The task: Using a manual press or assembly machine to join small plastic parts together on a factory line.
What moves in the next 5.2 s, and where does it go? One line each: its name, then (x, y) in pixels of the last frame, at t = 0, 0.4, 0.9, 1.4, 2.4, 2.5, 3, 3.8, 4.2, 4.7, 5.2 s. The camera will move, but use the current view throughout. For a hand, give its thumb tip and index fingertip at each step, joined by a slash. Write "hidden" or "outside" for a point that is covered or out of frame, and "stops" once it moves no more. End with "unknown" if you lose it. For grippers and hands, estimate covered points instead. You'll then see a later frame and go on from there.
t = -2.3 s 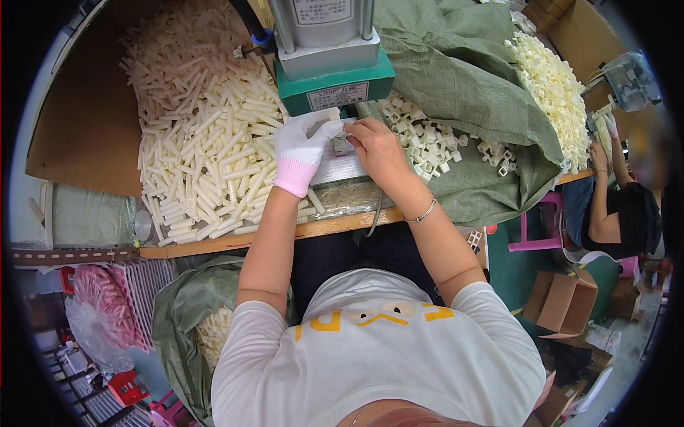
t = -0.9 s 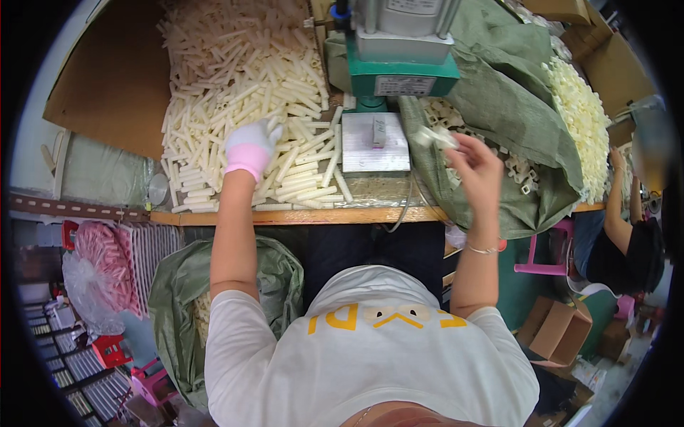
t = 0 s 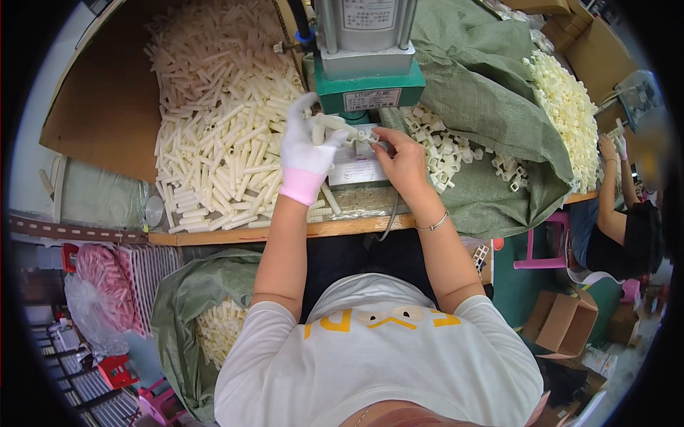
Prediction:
white plastic square-ring connector: hidden hidden hidden (469, 159) (363, 138) (363, 138) (364, 137) (363, 139) (346, 140) hidden hidden
white plastic square-ring connector: hidden hidden hidden hidden hidden hidden hidden hidden hidden (388, 132) (362, 137)
bunch of cream plastic tubes: (324, 125) (350, 125) (352, 134) (229, 133) (329, 130) (329, 129) (344, 123) (342, 131) (315, 128) (312, 126) (308, 124)
left hand: (337, 124)/(313, 103) (367, 132)/(358, 123) (367, 137)/(353, 127) (242, 126)/(245, 124) (345, 133)/(341, 126) (346, 134)/(342, 127) (360, 127)/(351, 121) (362, 131)/(354, 124) (328, 127)/(326, 127) (285, 114)/(288, 115) (335, 129)/(328, 128)
right hand: (376, 146)/(378, 132) (377, 148)/(377, 132) (460, 159)/(467, 163) (470, 166)/(475, 157) (380, 122)/(374, 143) (382, 122)/(375, 141) (371, 145)/(371, 135) (455, 144)/(459, 137) (470, 160)/(475, 150) (400, 144)/(404, 132) (375, 145)/(379, 132)

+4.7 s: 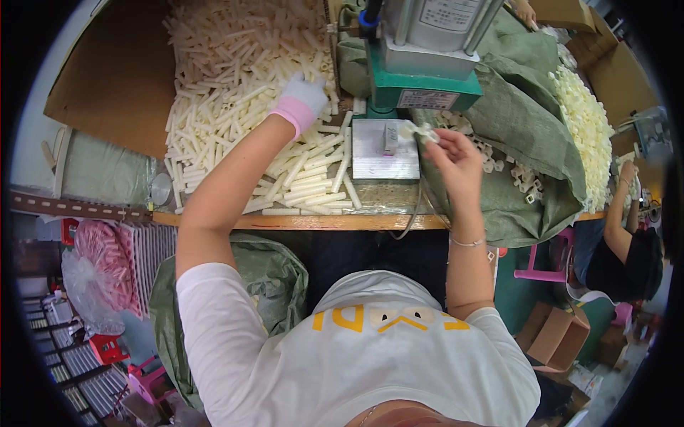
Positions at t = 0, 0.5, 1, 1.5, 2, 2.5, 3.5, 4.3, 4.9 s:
white plastic square-ring connector: (419, 131) (391, 134) (396, 134) (400, 137) hidden hidden hidden hidden hidden
white plastic square-ring connector: hidden hidden hidden hidden hidden (511, 168) (389, 136) stops
bunch of cream plastic tubes: (344, 116) (341, 113) (373, 122) (377, 130) (228, 272) hidden hidden hidden hidden
bunch of cream plastic tubes: hidden hidden hidden hidden hidden hidden (342, 123) (380, 118) (383, 120)
left hand: (311, 100)/(314, 101) (369, 123)/(361, 120) (395, 126)/(385, 116) (401, 134)/(389, 128) (238, 283)/(227, 276) (233, 179)/(239, 173) (350, 131)/(347, 119) (390, 127)/(383, 113) (387, 122)/(379, 114)
right hand: (430, 146)/(435, 134) (404, 143)/(409, 131) (402, 143)/(406, 130) (461, 157)/(467, 150) (503, 163)/(509, 159) (511, 177)/(520, 170) (409, 125)/(402, 138) (399, 137)/(401, 150) (398, 135)/(400, 151)

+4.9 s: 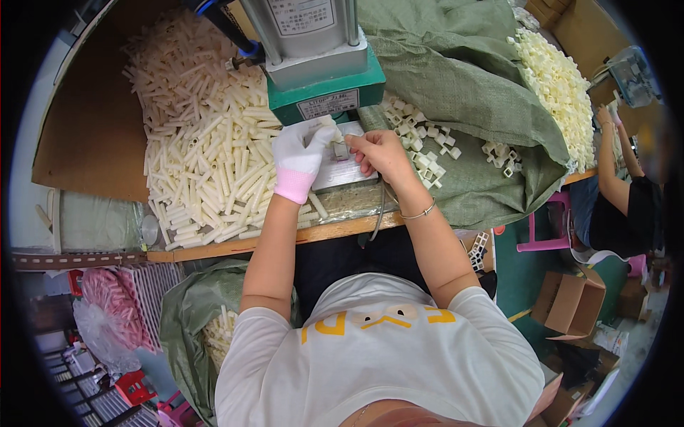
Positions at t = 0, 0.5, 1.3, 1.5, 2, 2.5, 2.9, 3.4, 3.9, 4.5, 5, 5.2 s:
white plastic square-ring connector: hidden hidden hidden hidden (438, 142) (340, 137) (338, 137) (341, 138) (303, 130) hidden hidden hidden
bunch of cream plastic tubes: (326, 128) (326, 129) (323, 133) (326, 131) (248, 156) (244, 143) (291, 135) (315, 130) (275, 136) (264, 134) (255, 132) (312, 132)
left hand: (330, 129)/(323, 123) (337, 136)/(325, 123) (339, 136)/(328, 133) (331, 136)/(325, 129) (241, 157)/(245, 148) (256, 149)/(247, 149) (322, 131)/(317, 129) (335, 131)/(327, 125) (285, 134)/(289, 136) (233, 169)/(241, 168) (280, 136)/(276, 130) (327, 133)/(321, 128)
right hand: (347, 138)/(353, 153) (344, 140)/(353, 156) (452, 142)/(464, 141) (449, 154)/(459, 145) (458, 139)/(454, 130) (355, 129)/(357, 134) (349, 133)/(353, 137) (383, 134)/(384, 137) (463, 154)/(464, 150) (366, 132)/(362, 130) (354, 135)/(354, 139) (349, 138)/(351, 141)

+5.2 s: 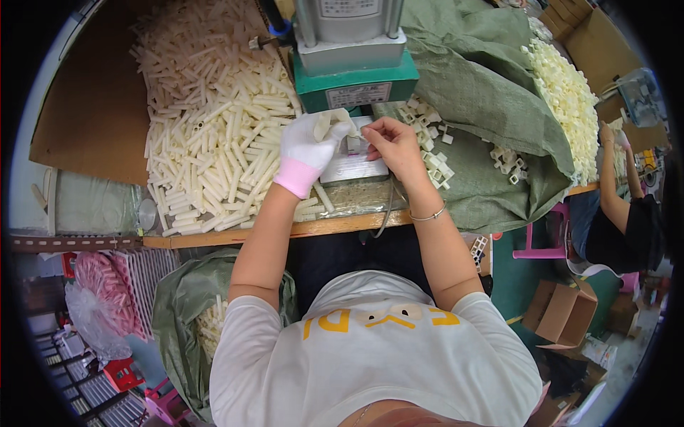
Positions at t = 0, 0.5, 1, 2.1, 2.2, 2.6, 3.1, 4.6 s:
white plastic square-ring connector: hidden hidden hidden (428, 141) (419, 141) (357, 132) (357, 133) hidden
bunch of cream plastic tubes: (329, 122) (340, 124) (345, 131) hidden hidden hidden hidden hidden
bunch of cream plastic tubes: hidden hidden hidden hidden hidden hidden (331, 120) (215, 136)
left hand: (344, 125)/(338, 119) (356, 128)/(345, 118) (357, 130)/(354, 123) (209, 286)/(202, 281) (209, 229)/(206, 223) (245, 140)/(238, 139) (338, 117)/(339, 110) (231, 135)/(228, 128)
right hand: (364, 131)/(365, 135) (363, 131)/(363, 133) (450, 142)/(454, 128) (444, 141)/(442, 130) (436, 138)/(433, 126) (377, 136)/(375, 124) (371, 140)/(371, 127) (455, 164)/(457, 158)

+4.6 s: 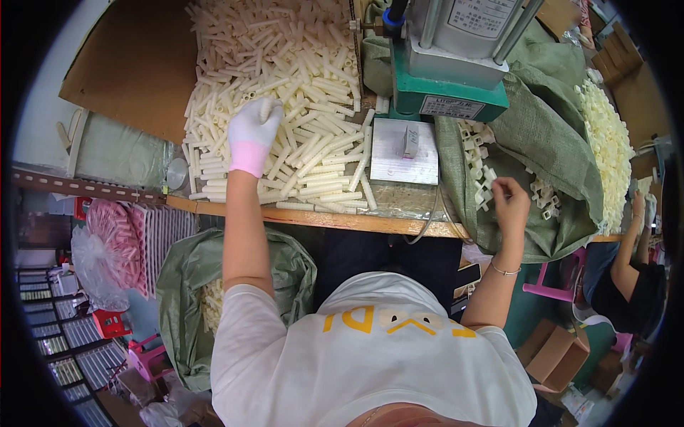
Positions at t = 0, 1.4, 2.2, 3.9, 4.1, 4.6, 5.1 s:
white plastic square-ring connector: hidden hidden hidden hidden (485, 178) (490, 164) (411, 138)
bunch of cream plastic tubes: (265, 110) (347, 145) (396, 119) (389, 125) (320, 121) (327, 110) (333, 98)
left hand: (283, 112)/(281, 104) (353, 141)/(361, 128) (415, 122)/(407, 117) (400, 124)/(394, 120) (312, 112)/(315, 108) (302, 82)/(304, 78) (360, 108)/(355, 99)
right hand: (495, 187)/(498, 182) (438, 137)/(438, 128) (419, 126)/(424, 147) (490, 170)/(491, 166) (494, 182)/(495, 171) (495, 174)/(500, 161) (426, 148)/(430, 135)

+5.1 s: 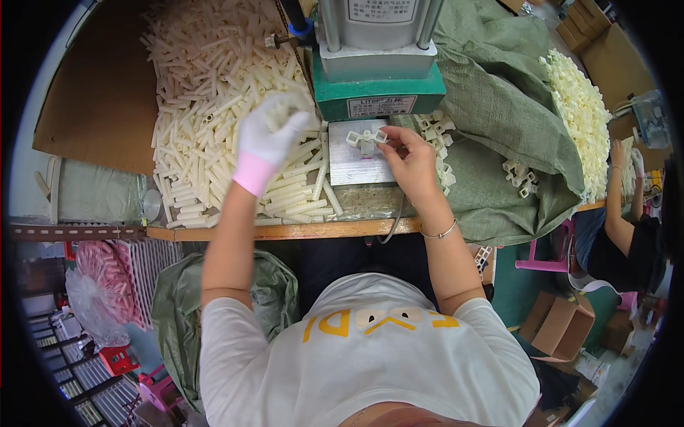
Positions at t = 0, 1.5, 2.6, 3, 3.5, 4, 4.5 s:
white plastic square-ring connector: hidden (456, 145) (372, 136) (368, 136) (374, 135) stops
bunch of cream plastic tubes: (281, 112) (221, 281) hidden hidden hidden hidden hidden
bunch of cream plastic tubes: hidden hidden hidden (344, 123) (363, 121) stops
left hand: (308, 117)/(303, 108) (230, 283)/(222, 291) (269, 100)/(271, 94) (350, 128)/(346, 115) (367, 127)/(358, 120) stops
right hand: (384, 145)/(386, 132) (464, 153)/(458, 144) (389, 139)/(389, 127) (384, 144)/(386, 130) (383, 144)/(385, 131) (389, 147)/(392, 130) (444, 175)/(452, 161)

